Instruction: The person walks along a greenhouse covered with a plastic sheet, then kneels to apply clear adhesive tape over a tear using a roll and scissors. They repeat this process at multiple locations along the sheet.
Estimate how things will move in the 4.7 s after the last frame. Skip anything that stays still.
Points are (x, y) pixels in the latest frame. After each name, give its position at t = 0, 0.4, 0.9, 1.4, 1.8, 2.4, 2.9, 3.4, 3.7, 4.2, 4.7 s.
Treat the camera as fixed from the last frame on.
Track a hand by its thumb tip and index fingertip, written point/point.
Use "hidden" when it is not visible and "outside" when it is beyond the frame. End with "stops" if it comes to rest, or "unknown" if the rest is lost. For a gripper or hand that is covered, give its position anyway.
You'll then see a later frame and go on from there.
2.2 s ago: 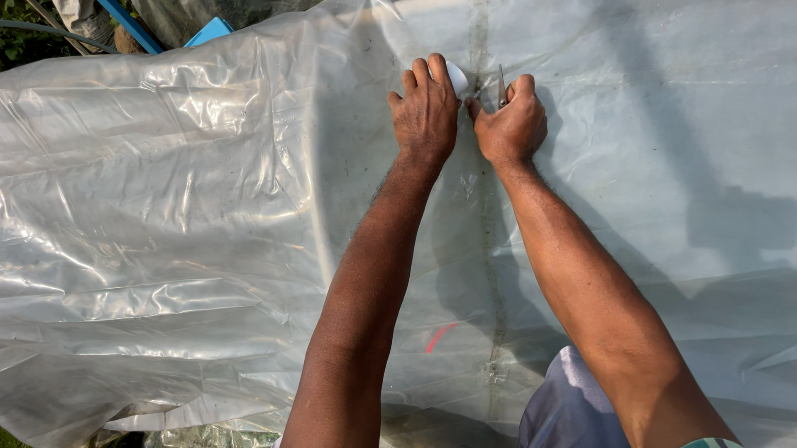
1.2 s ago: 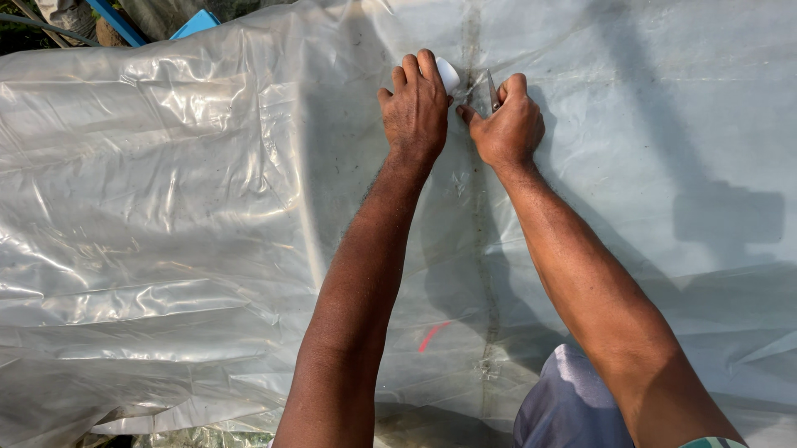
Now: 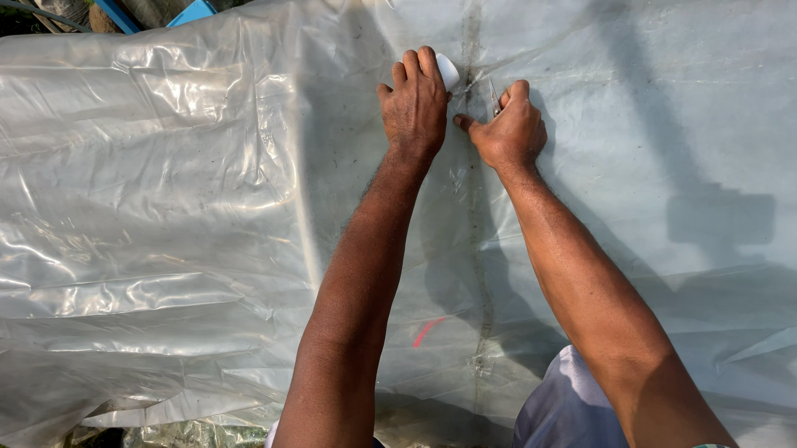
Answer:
roll of clear adhesive tape: (446, 71) (443, 73) (444, 72) (438, 76) (429, 68) (442, 69) (440, 70) (432, 76) (425, 71) stops
red-handled scissors: (497, 106) (497, 110) (494, 102) (495, 94) (494, 98) (480, 84) stops
left hand: (447, 99)/(423, 59) (447, 99)/(420, 61) (444, 99)/(420, 61) (432, 104)/(419, 65) (423, 93)/(414, 49) (440, 99)/(424, 50) (438, 98)/(420, 49) (430, 105)/(418, 50) (425, 102)/(411, 49) (431, 97)/(414, 43) (434, 97)/(414, 45)
right hand: (459, 123)/(504, 104) (462, 130)/(505, 110) (461, 114)/(501, 102) (457, 111)/(501, 101) (457, 112)/(500, 100) (443, 98)/(488, 86) (445, 94)/(482, 84) (445, 95)/(482, 85) (446, 96)/(484, 85) (443, 94)/(482, 81) (446, 93)/(483, 77)

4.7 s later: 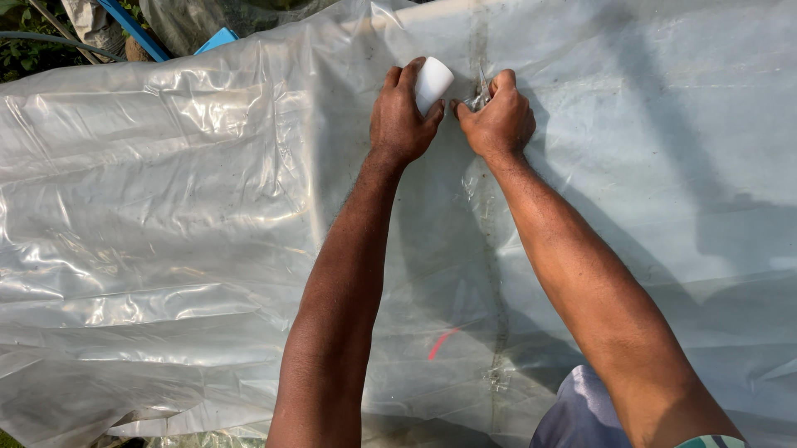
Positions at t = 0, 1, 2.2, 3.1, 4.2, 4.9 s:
roll of clear adhesive tape: (432, 82) (423, 81) (420, 87) (415, 86) (410, 86) (404, 83)
red-handled scissors: (484, 91) (530, 92) (479, 62) (469, 64) (459, 75) (457, 79)
left hand: (442, 109)/(422, 61) (439, 103)/(421, 53) (439, 113)/(423, 59) (436, 110)/(419, 59) (433, 110)/(413, 59) (427, 108)/(405, 56)
right hand: (454, 106)/(489, 89) (513, 107)/(503, 80) (514, 74)/(489, 34) (497, 73)/(472, 42) (485, 76)/(457, 58) (480, 72)/(456, 66)

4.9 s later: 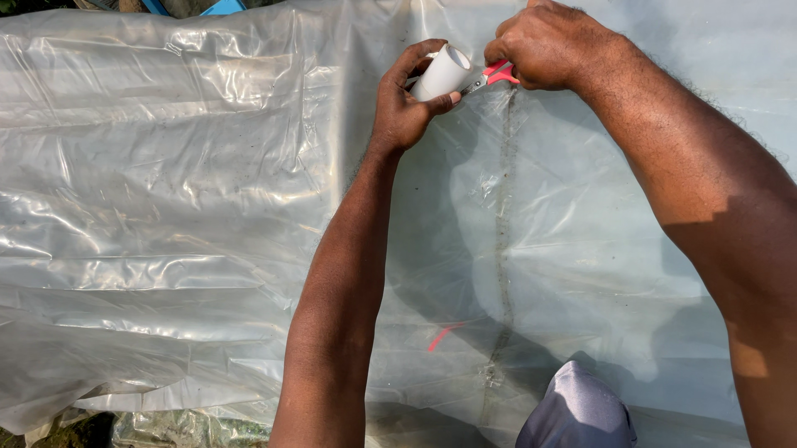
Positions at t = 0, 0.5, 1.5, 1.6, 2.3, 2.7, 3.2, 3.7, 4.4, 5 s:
roll of clear adhesive tape: (441, 73) (439, 72) (478, 142) (477, 141) (471, 143) (466, 148) (464, 155) (464, 169) (379, 317) (279, 359)
red-handled scissors: (491, 76) (488, 83) (516, 86) (513, 81) (498, 82) (496, 80) (511, 69) (528, 71) (476, 295) (451, 399)
left hand: (460, 101)/(445, 46) (460, 95)/(443, 43) (473, 169)/(461, 104) (474, 168)/(458, 106) (468, 167)/(448, 108) (461, 173)/(442, 114) (463, 177)/(441, 119) (466, 189)/(439, 134) (379, 333)/(371, 290) (280, 365)/(274, 345)
right hand: (515, 71)/(492, 62) (513, 91)/(497, 73) (481, 98)/(523, 74) (478, 97)/(522, 70) (470, 92)/(507, 63) (458, 102)/(499, 67) (475, 92)/(517, 59) (496, 95)/(530, 75) (451, 295)/(450, 302) (438, 420)/(440, 424)

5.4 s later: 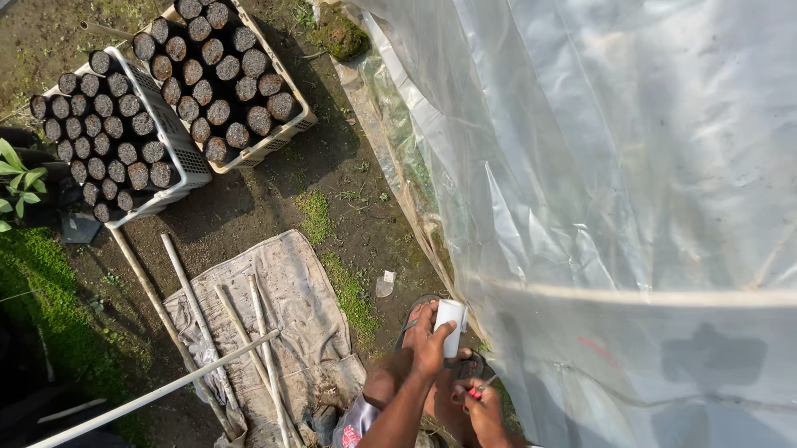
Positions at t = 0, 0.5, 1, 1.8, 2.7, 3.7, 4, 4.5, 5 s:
roll of clear adhesive tape: (450, 326) (328, 443) (166, 357) outside outside outside outside hidden hidden
red-handled scissors: (477, 391) outside (427, 318) outside outside outside outside outside outside
left hand: (452, 325)/(450, 305) (325, 435)/(330, 408) (147, 354)/(163, 315) outside outside outside outside unknown
right hand: (455, 386)/(453, 384) (471, 433)/outside (398, 298)/(400, 317) outside outside outside outside outside outside

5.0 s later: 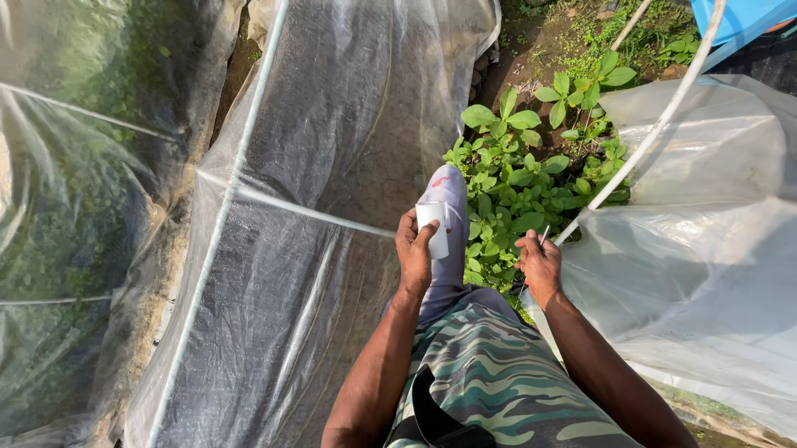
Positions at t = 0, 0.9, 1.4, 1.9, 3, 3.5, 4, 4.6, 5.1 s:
roll of clear adhesive tape: (432, 228) (418, 56) outside outside outside outside outside outside outside
red-handled scissors: (543, 239) (522, 52) outside outside outside outside outside outside outside
left hand: (434, 223)/(428, 209) (418, 51)/(417, 48) outside outside outside outside outside outside outside
right hand: (530, 234)/(519, 247) (510, 50)/(500, 69) outside outside outside outside outside outside outside

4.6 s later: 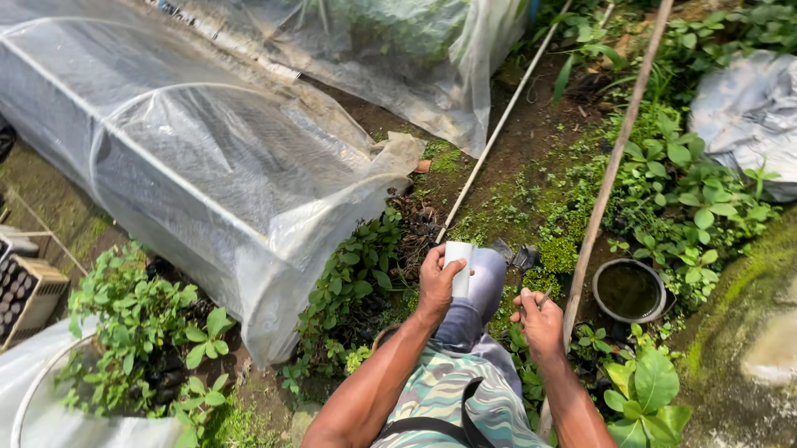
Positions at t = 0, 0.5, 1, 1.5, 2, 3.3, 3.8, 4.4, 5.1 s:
roll of clear adhesive tape: (458, 268) (486, 206) (524, 64) (537, 8) outside outside outside outside outside
red-handled scissors: (538, 304) (553, 231) (592, 91) (603, 24) outside outside outside outside outside
left hand: (462, 260)/(457, 247) (490, 197)/(481, 189) (528, 57)/(516, 58) outside/(526, 4) outside outside outside outside outside
right hand: (525, 290)/(517, 301) (538, 219)/(533, 232) (576, 89)/(573, 101) (582, 28)/(587, 38) outside/(533, 1) outside outside outside outside

